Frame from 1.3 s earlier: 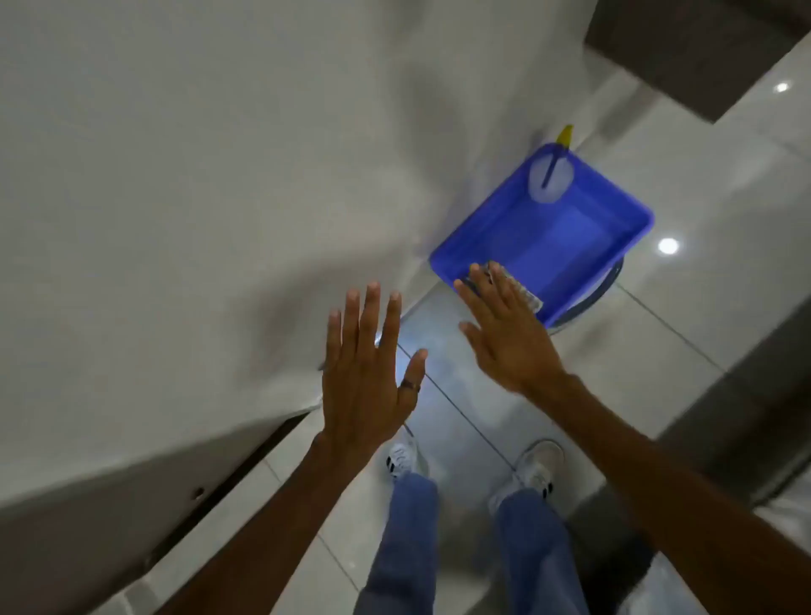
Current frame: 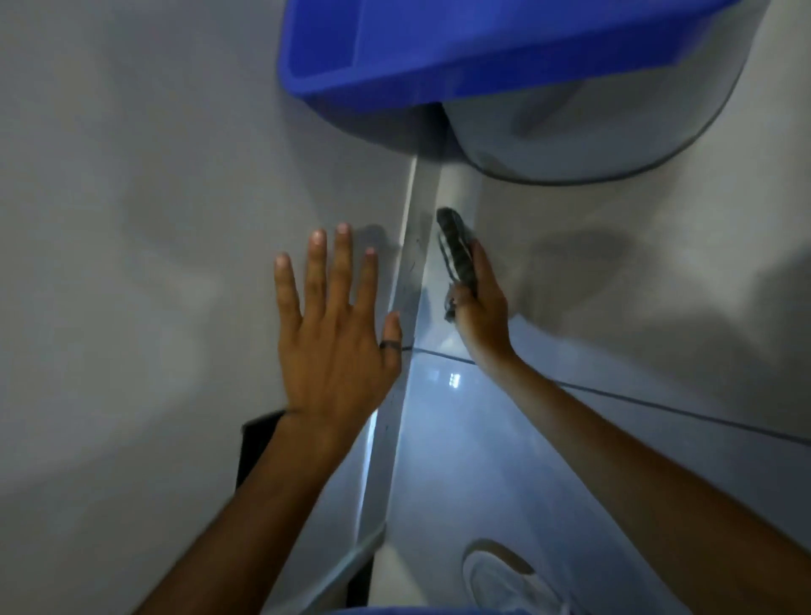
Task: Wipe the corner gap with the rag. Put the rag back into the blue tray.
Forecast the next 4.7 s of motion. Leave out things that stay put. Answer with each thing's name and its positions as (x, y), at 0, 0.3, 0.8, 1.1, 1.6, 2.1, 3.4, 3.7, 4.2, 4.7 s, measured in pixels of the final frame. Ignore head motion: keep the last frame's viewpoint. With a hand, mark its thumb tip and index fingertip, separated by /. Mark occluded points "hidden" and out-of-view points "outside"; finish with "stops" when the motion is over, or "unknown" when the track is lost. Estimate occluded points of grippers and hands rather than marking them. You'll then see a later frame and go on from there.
checkered rag: (456, 257) (419, 180) (411, 230) (412, 240) (420, 162) (400, 314) (409, 246) (395, 353) (448, 425) outside
left hand: (391, 308)/(358, 237) (375, 309)/(350, 246) (379, 286)/(374, 220) (373, 285)/(370, 220) (373, 292)/(371, 226) (372, 291)/(368, 226) (326, 434)/(307, 365) (346, 392)/(321, 325) (371, 370)/(325, 305) (386, 263)/(286, 187)
right hand: (460, 292)/(468, 240) (411, 206)/(435, 178) (396, 257)/(423, 229) (396, 266)/(426, 237) (409, 183)/(432, 161) (372, 338)/(404, 295) (392, 270)/(408, 238) (382, 383)/(392, 343) (457, 426)/(448, 395) outside

